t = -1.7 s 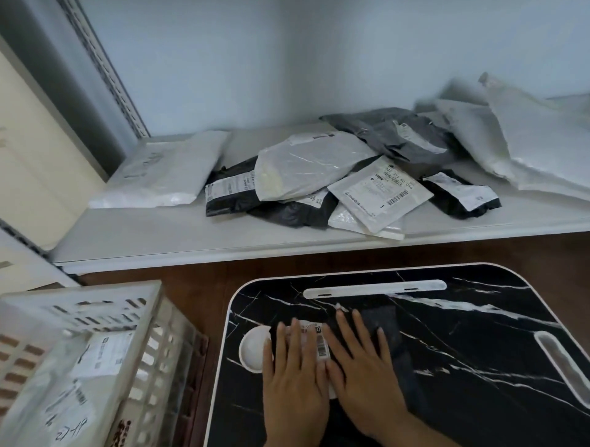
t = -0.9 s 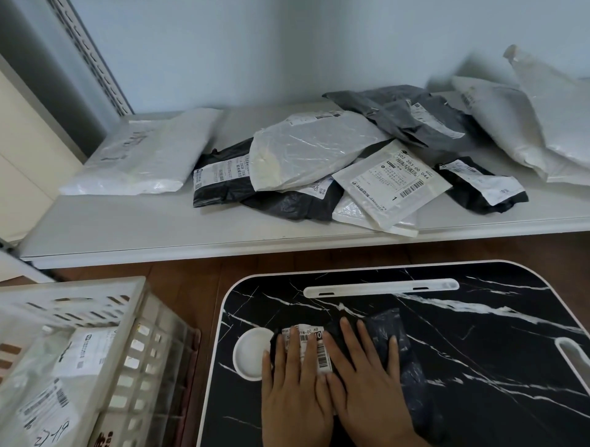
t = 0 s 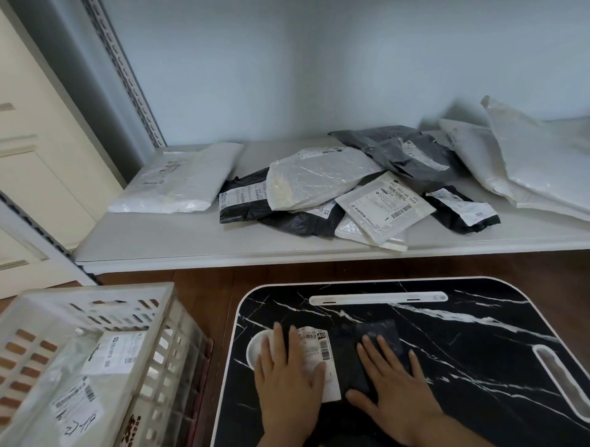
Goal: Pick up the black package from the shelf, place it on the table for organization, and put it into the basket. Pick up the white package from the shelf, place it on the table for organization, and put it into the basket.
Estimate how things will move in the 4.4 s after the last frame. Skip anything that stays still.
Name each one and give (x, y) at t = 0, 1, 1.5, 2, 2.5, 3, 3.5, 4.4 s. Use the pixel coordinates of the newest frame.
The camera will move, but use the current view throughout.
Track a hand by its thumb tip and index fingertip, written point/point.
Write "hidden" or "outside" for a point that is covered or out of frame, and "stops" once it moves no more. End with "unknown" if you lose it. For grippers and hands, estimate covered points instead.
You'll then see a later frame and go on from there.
dark gray-black package with white label: (341, 373) (11, 393) (70, 380) (108, 397) (122, 396) (121, 375) stops
large glossy white bubble mailer: (318, 176) (318, 176) (318, 176) (318, 176) (318, 176) (318, 176) (318, 176) (319, 157)
left hand: (318, 356)/(292, 331) (48, 377)/(59, 344) (75, 402)/(81, 397) (143, 389)/(127, 356) (156, 394)/(152, 371) (122, 286)/(121, 275) (284, 199)/(275, 194) (213, 228)/(198, 221)
right hand: (343, 385)/(361, 354) (55, 377)/(72, 327) (109, 360)/(116, 328) (111, 361)/(119, 327) (113, 356)/(119, 325) (156, 303)/(165, 277) (350, 267)/(357, 241) (462, 135)/(427, 160)

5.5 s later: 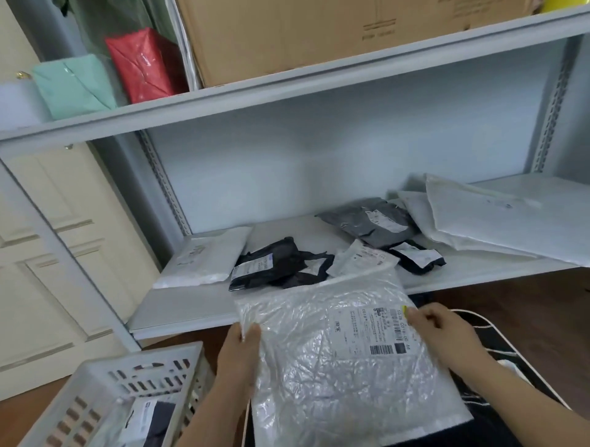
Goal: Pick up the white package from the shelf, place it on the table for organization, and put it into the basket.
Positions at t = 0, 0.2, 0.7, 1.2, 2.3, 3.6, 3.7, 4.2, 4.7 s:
large glossy white bubble mailer: (346, 359) (347, 388) (338, 400) (344, 410) (348, 412) (351, 420) (350, 423) (264, 328) outside
left hand: (255, 323)/(251, 321) (275, 346)/(266, 342) (319, 370)/(302, 350) (334, 400)/(320, 378) (335, 404)/(324, 390) (315, 433)/(277, 402) (304, 440)/(270, 431) (184, 352)/(184, 332) outside
right hand: (404, 308)/(410, 321) (395, 351)/(397, 318) (351, 380)/(362, 357) (338, 402)/(345, 368) (337, 404)/(346, 385) outside/(342, 411) outside/(344, 408) (289, 364)/(317, 323) (138, 391)/(120, 380)

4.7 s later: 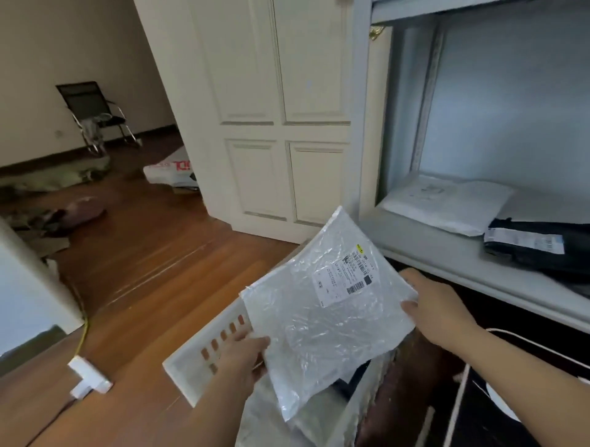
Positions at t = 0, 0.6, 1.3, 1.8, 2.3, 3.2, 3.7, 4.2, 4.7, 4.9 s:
large glossy white bubble mailer: (324, 309) (281, 366) (286, 382) (295, 366) hidden hidden hidden hidden hidden (333, 353)
left hand: (273, 345)/(261, 335) (256, 403)/(250, 401) (302, 433)/(279, 370) (316, 397)/(292, 338) (506, 280)/(480, 257) outside outside outside outside outside
right hand: (406, 301)/(391, 280) (335, 359)/(326, 358) (332, 380)/(317, 365) (352, 346)/(344, 337) (570, 318)/(558, 306) outside outside outside outside outside

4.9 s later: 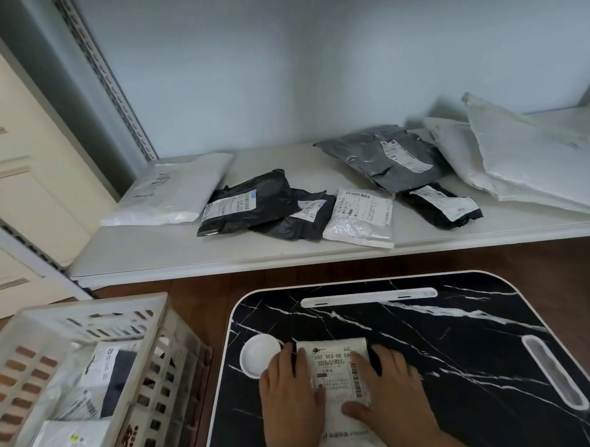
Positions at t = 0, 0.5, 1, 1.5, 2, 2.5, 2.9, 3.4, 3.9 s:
small flat off-white package: (338, 392) (287, 357) (11, 404) (112, 394) (124, 389) (110, 396) stops
small glossy white package: (360, 218) (360, 218) (360, 218) (360, 218) (360, 218) (360, 218) (360, 218) (360, 218) (323, 287)
left hand: (335, 414)/(312, 370) (277, 363)/(267, 345) (20, 425)/(20, 416) (120, 419)/(106, 382) (153, 406)/(160, 376) (126, 329)/(130, 311) (243, 298)/(243, 278) (314, 277)/(314, 263) (327, 289)/(324, 288)
right hand: (339, 403)/(353, 364) (291, 365)/(293, 354) (104, 358)/(112, 345) (97, 390)/(101, 357) (106, 383)/(102, 356) (137, 353)/(156, 332) (340, 280)/(353, 279) (387, 254)/(373, 241) (326, 377)/(321, 356)

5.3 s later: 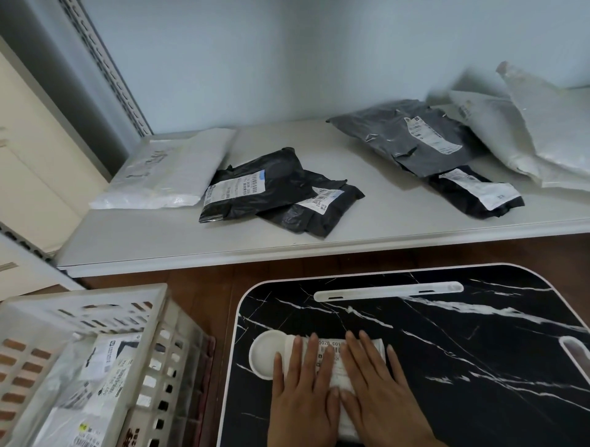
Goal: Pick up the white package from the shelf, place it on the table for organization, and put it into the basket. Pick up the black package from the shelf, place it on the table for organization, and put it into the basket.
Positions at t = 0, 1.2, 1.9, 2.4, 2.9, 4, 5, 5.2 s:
small glossy white package: (336, 380) (338, 384) (316, 388) (82, 334) (44, 376) (54, 378) hidden hidden
left hand: (332, 381)/(326, 350) (336, 393)/(326, 345) (291, 363)/(264, 338) (62, 356)/(70, 346) (51, 400)/(52, 402) (111, 368)/(98, 348) (261, 219)/(256, 199) (265, 204)/(260, 198)
right hand: (343, 378)/(346, 334) (334, 427)/(335, 346) (312, 431)/(307, 320) (89, 332)/(112, 293) (114, 370)/(114, 360) (112, 383)/(123, 368) (349, 297)/(345, 262) (339, 274)/(339, 242)

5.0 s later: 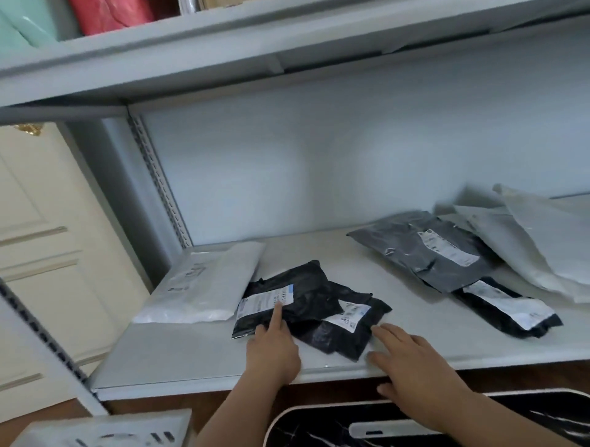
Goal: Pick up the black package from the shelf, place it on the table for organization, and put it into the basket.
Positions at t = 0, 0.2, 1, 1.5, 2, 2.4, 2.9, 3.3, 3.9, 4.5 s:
black package with white and blue label: (284, 299) (285, 298) outside outside outside outside outside outside outside outside
left hand: (292, 338)/(286, 315) (296, 322)/(290, 314) outside outside outside outside outside outside outside outside
right hand: (392, 439)/(382, 391) (376, 407)/(372, 366) outside outside outside outside outside outside outside outside

